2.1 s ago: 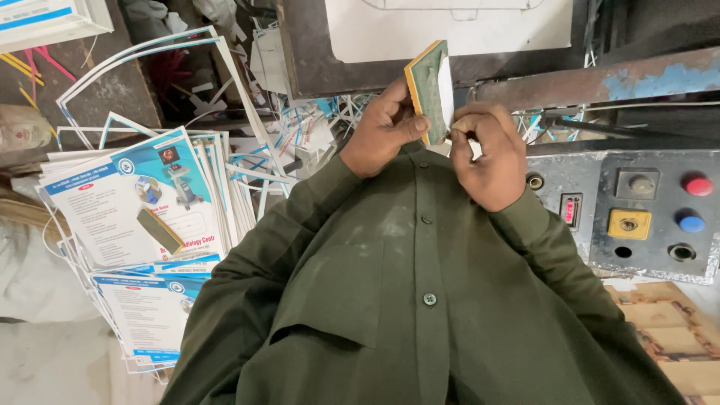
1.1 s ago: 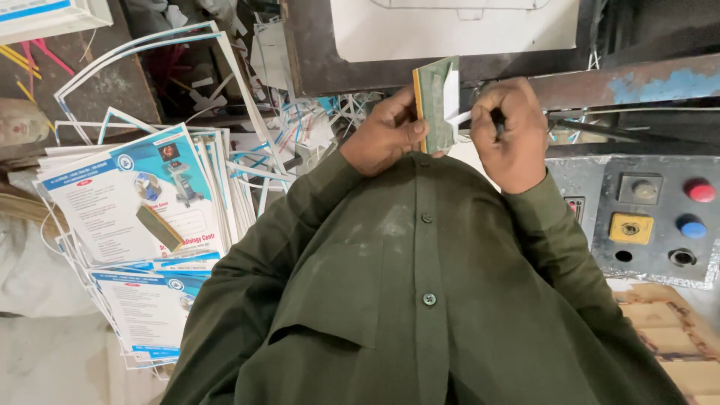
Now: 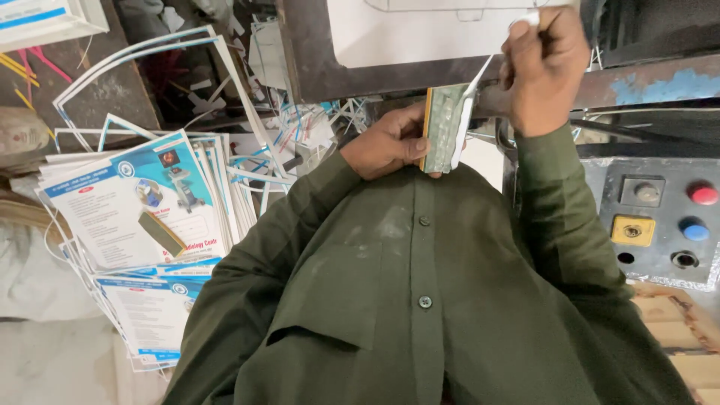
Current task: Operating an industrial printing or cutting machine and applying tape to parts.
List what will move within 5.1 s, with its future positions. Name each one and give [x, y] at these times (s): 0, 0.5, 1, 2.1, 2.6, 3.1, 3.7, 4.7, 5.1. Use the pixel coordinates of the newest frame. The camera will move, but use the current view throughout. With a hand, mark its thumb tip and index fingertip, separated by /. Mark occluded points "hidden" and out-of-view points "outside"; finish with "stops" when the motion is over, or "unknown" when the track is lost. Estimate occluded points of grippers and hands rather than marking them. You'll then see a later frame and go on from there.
green and yellow rectangular block: [444, 128] [449, 127] [453, 137] [442, 105] [429, 131] [425, 116] [431, 107] [430, 107] [427, 113]
white tape backing strip: [477, 81] [467, 108] [474, 117] [459, 104] [444, 108] [427, 112] stops
left hand: [425, 144]/[455, 117] [429, 142]/[460, 118] [432, 155]/[459, 126] [437, 143]/[445, 89] [412, 140]/[432, 85] [407, 141]/[434, 77] [425, 148]/[434, 66] [424, 149]/[435, 73] [420, 153]/[435, 85]
right hand: [520, 24]/[521, 42] [483, 86]/[492, 43] [498, 38]/[485, 30] [433, 137]/[466, 72] [447, 149]/[439, 92] [451, 143]/[438, 124] [449, 145]/[446, 140] [446, 146]/[446, 142] [443, 139]/[444, 144]

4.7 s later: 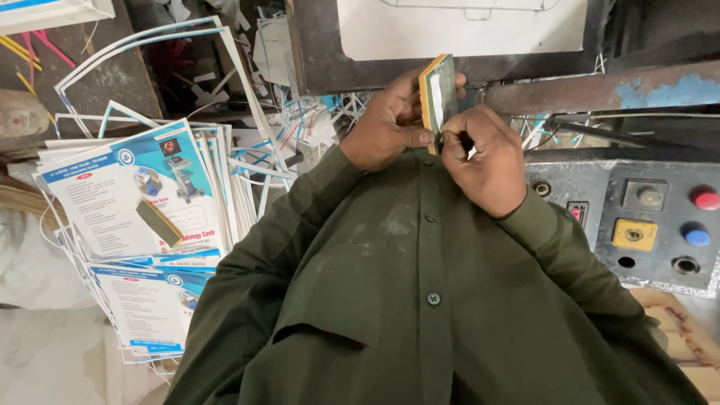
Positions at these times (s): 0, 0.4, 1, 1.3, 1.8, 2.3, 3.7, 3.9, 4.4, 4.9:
green and yellow rectangular block: [438, 99] [434, 106] [435, 102] [434, 106] [432, 110] [433, 99] [434, 105] [436, 104] [422, 127] [410, 138]
white tape backing strip: [435, 99] [433, 104] [432, 98] [432, 106] [425, 122] hidden hidden hidden [418, 122] [415, 124]
left hand: [431, 140]/[444, 66] [427, 145]/[443, 78] [427, 140]/[443, 72] [429, 144]/[439, 70] [424, 133]/[439, 74] [435, 151]/[437, 65] [437, 154]/[440, 74] [434, 154]/[438, 75] [401, 120]/[440, 85] [394, 83]/[430, 110]
right hand: [453, 139]/[453, 135] [449, 133]/[450, 138] [447, 145]/[448, 137] [457, 142]/[454, 135] [447, 122]/[445, 113] [444, 121]/[442, 118] [444, 121]/[445, 125] [442, 122]/[445, 127] [475, 101]/[469, 70] [456, 118]/[442, 109]

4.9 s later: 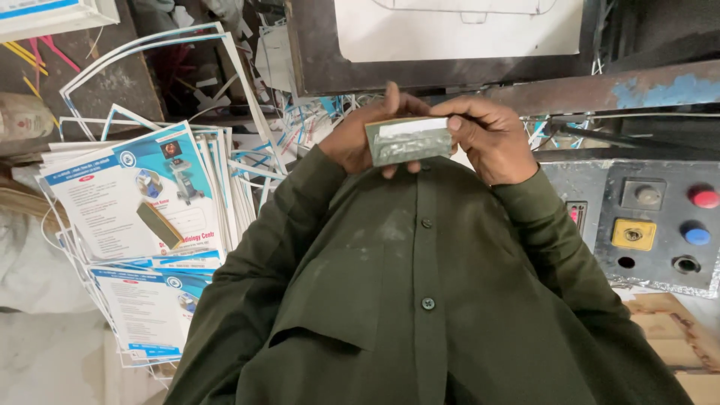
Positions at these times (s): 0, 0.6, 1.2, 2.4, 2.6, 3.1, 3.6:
green and yellow rectangular block: [408, 141] [404, 97] [411, 102] [414, 104] [415, 112] [416, 111] [415, 118]
white tape backing strip: [413, 127] [418, 88] [430, 96] [431, 98] [432, 107] [432, 104] [464, 104]
left hand: [391, 88]/[428, 114] [401, 128]/[422, 77] [411, 136]/[430, 94] [414, 134]/[435, 98] [408, 140]/[435, 102] [408, 136]/[434, 104] [400, 136]/[433, 108]
right hand: [453, 121]/[439, 113] [466, 110]/[453, 102] [461, 126]/[455, 118] [456, 130]/[454, 130] [464, 121]/[463, 122] [456, 136]/[459, 132] [490, 112]/[493, 108]

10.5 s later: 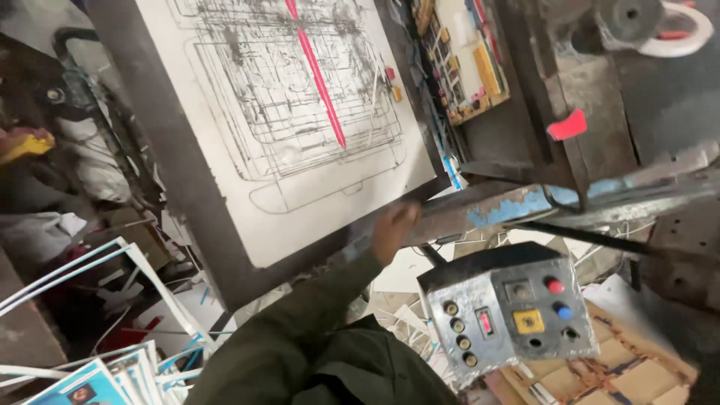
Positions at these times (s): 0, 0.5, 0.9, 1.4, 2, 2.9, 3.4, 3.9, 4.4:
left hand: [414, 211]/[416, 219] [362, 320]/[363, 315] [319, 363]/[318, 356] [304, 361]/[300, 355] [305, 377]/[301, 372] [303, 393]/[299, 380] outside outside outside

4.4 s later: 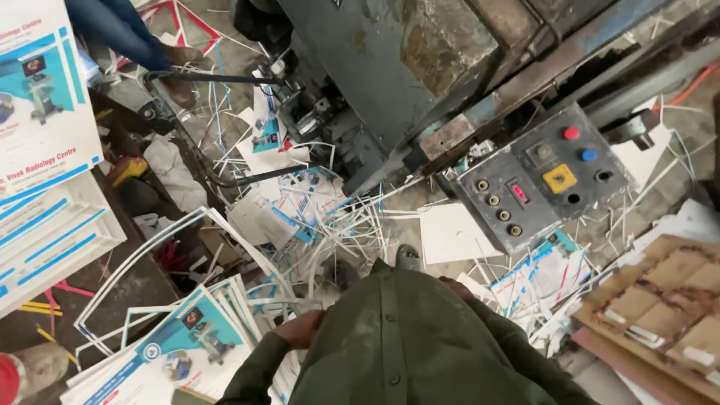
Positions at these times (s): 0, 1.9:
left hand: [334, 333]/[338, 325] [341, 255]/[341, 248]

